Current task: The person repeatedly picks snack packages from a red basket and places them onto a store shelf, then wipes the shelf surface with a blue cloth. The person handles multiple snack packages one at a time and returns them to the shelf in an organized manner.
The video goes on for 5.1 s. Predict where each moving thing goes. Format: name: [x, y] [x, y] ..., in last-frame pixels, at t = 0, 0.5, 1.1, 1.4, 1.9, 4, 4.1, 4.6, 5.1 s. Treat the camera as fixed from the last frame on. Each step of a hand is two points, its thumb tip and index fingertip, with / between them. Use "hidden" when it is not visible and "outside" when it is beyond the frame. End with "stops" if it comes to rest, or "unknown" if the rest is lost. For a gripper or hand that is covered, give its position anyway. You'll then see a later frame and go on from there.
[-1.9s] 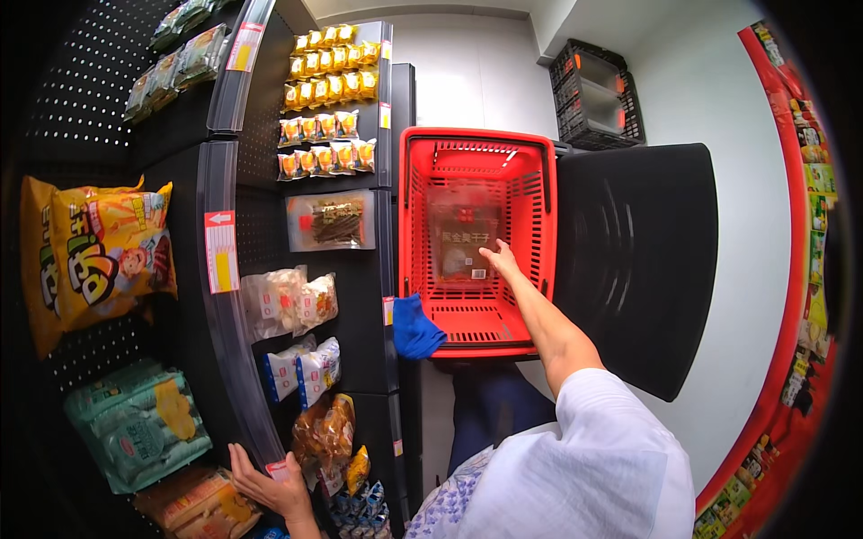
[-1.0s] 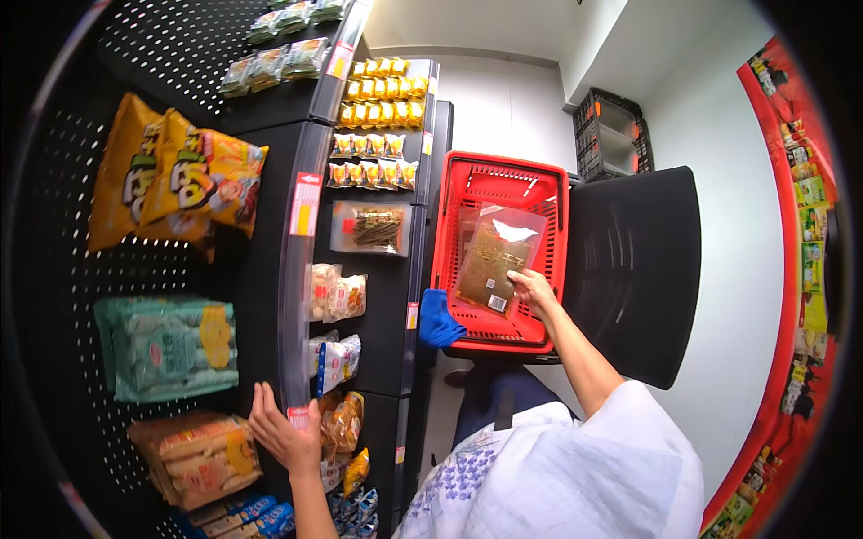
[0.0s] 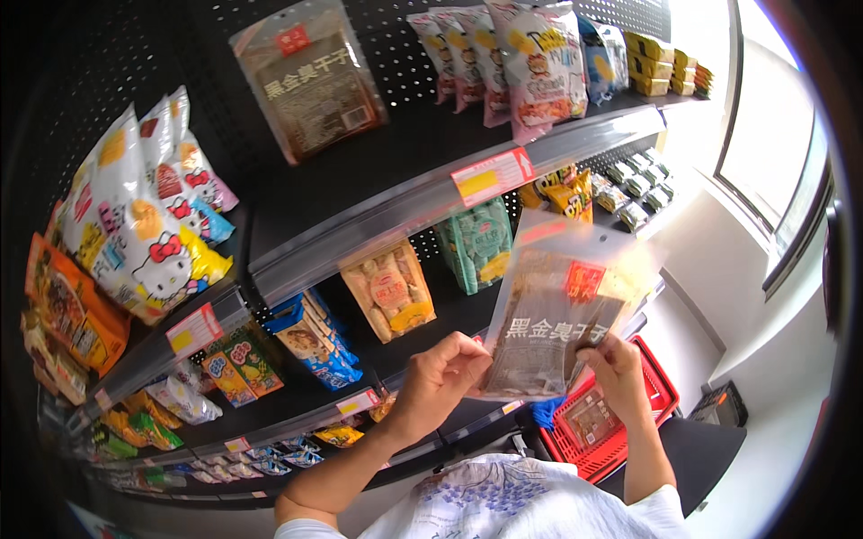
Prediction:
clear pouch of brown dried tofu: [560, 311] [364, 30] [318, 73] [316, 78] [315, 78] hidden hidden hidden hidden
left hand: [486, 364]/[487, 360] [250, 66]/[269, 81] [280, 117]/[282, 129] [290, 145]/[294, 151] [287, 145]/[289, 151] [471, 357]/[472, 317] [471, 358]/[473, 314] [461, 355]/[464, 313] [447, 357]/[446, 316]
right hand: [581, 357]/[582, 349] [486, 33]/[482, 28] [375, 80]/[375, 81] [386, 101]/[389, 103] [381, 95]/[387, 94] [575, 408]/[572, 405] [581, 433]/[579, 431] [582, 449]/[586, 449] [591, 428]/[601, 434]

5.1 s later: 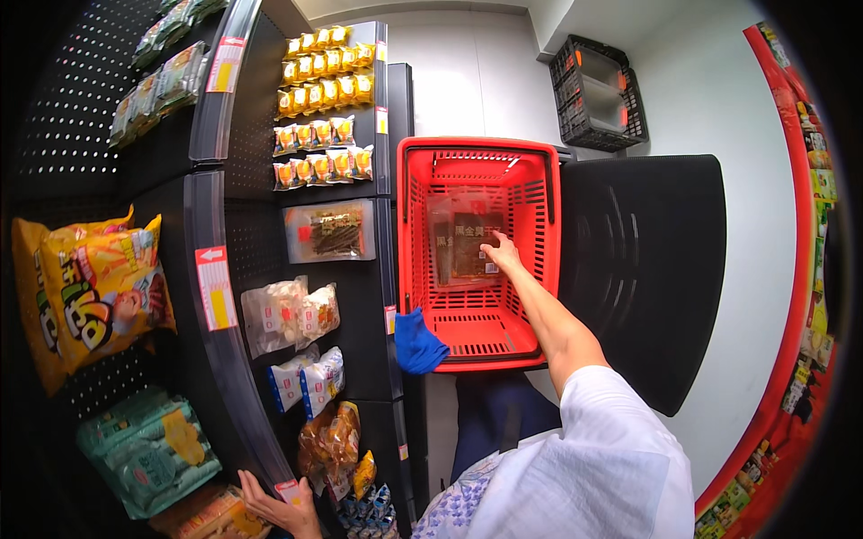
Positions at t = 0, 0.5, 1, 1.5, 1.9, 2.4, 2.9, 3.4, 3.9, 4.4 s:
clear pouch of brown dried tofu: [476, 237] [467, 240] [460, 243] [475, 245] [377, 369] outside hidden hidden hidden hidden
left hand: [296, 478]/[247, 472] [304, 477]/[245, 474] [303, 480]/[248, 475] [304, 475]/[249, 467] [308, 485]/[260, 475] outside unknown
right hand: [479, 246]/[494, 230] [469, 255]/[483, 236] [475, 254]/[488, 252] [487, 257]/[487, 251] [444, 355]/[420, 330] outside/[334, 535] unknown

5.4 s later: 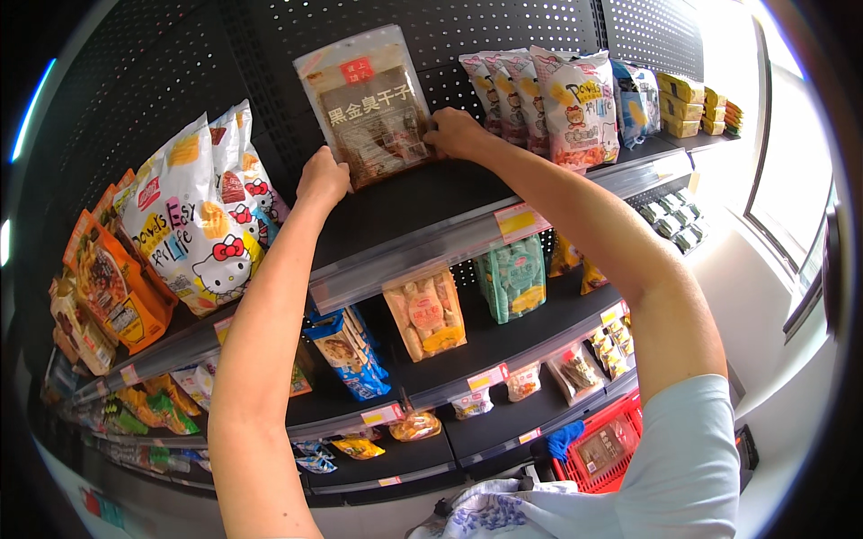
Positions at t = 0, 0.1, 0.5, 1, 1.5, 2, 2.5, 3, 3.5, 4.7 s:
clear pouch of brown dried tofu: [367, 109] [368, 108] [393, 115] [393, 115] [393, 115] [393, 115] [393, 115] [393, 115] [393, 115] hidden
clear pouch of brown dried tofu: [603, 447] [603, 447] [603, 447] [603, 447] [603, 447] [603, 447] [601, 446] [625, 440] [615, 381] [371, 95]
left hand: [343, 164]/[329, 155] [340, 166]/[329, 159] [373, 173]/[371, 136] [486, 390]/[490, 349] [477, 384]/[482, 344] [469, 386]/[467, 344] [469, 387]/[465, 346] [479, 388]/[480, 347] [543, 417]/[545, 387] [343, 143]/[343, 152]
right hand: [425, 140]/[436, 139] [426, 140]/[437, 141] [445, 130]/[444, 112] [575, 432]/[574, 426] [588, 481]/[591, 481] [591, 470]/[599, 474] [591, 460]/[596, 469] [612, 462]/[613, 458] [616, 423]/[615, 407] [424, 109]/[426, 111]

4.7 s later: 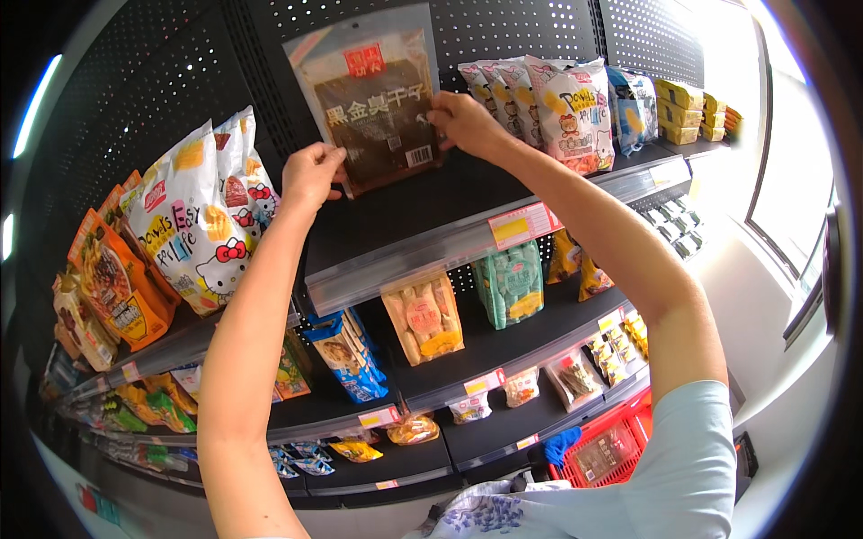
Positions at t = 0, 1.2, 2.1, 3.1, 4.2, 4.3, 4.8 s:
clear pouch of brown dried tofu: [372, 102] [373, 117] [360, 116] stops
left hand: [343, 149]/[343, 158] [344, 179]/[331, 161] [331, 156]/[322, 141] [473, 391]/[484, 350] [480, 394]/[484, 350] stops
right hand: [424, 116]/[426, 119] [441, 146]/[439, 140] [436, 130]/[439, 119] [581, 486]/[583, 485] [593, 477]/[599, 480] stops

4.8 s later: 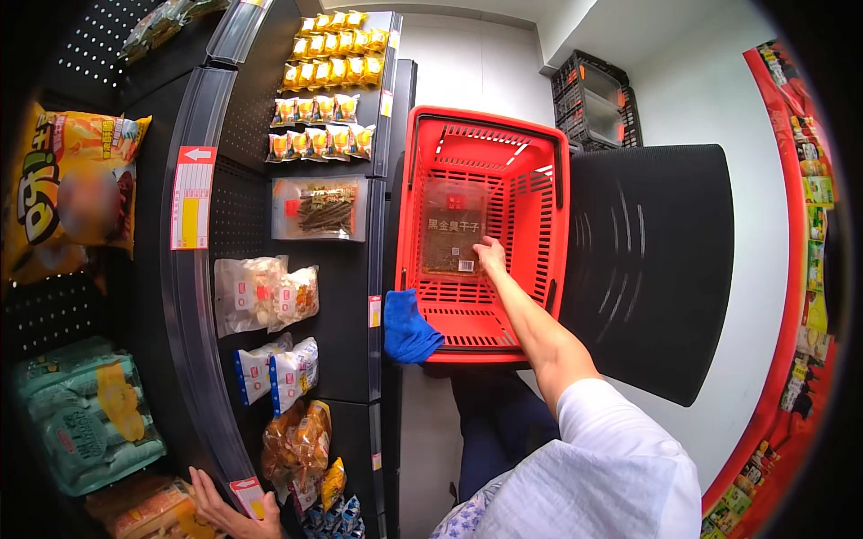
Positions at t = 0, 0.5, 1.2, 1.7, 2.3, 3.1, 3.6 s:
clear pouch of brown dried tofu: [453, 230] [452, 232] [495, 277] outside hidden hidden hidden
left hand: [272, 492]/[200, 472] [272, 494]/[201, 473] [272, 485]/[205, 468] outside unknown
right hand: [471, 246]/[483, 236] [470, 241]/[481, 236] [502, 293]/[495, 276] [495, 466]/[479, 457] unknown

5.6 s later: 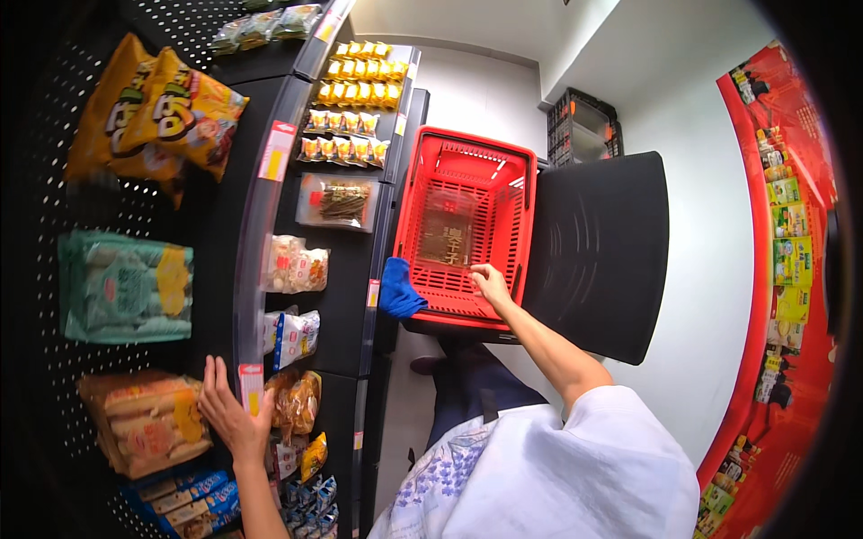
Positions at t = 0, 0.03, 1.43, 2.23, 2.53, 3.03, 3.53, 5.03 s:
clear dried tofu pouch with vertical lettering: [446, 228] [446, 228] [461, 234] [210, 391] hidden hidden hidden hidden
left hand: [265, 392]/[219, 359] [265, 392]/[219, 359] [270, 400]/[220, 368] [272, 494]/[259, 479] unknown
right hand: [473, 275]/[471, 269] [472, 270]/[472, 265] [472, 253]/[466, 252] [325, 399]/[295, 377] unknown

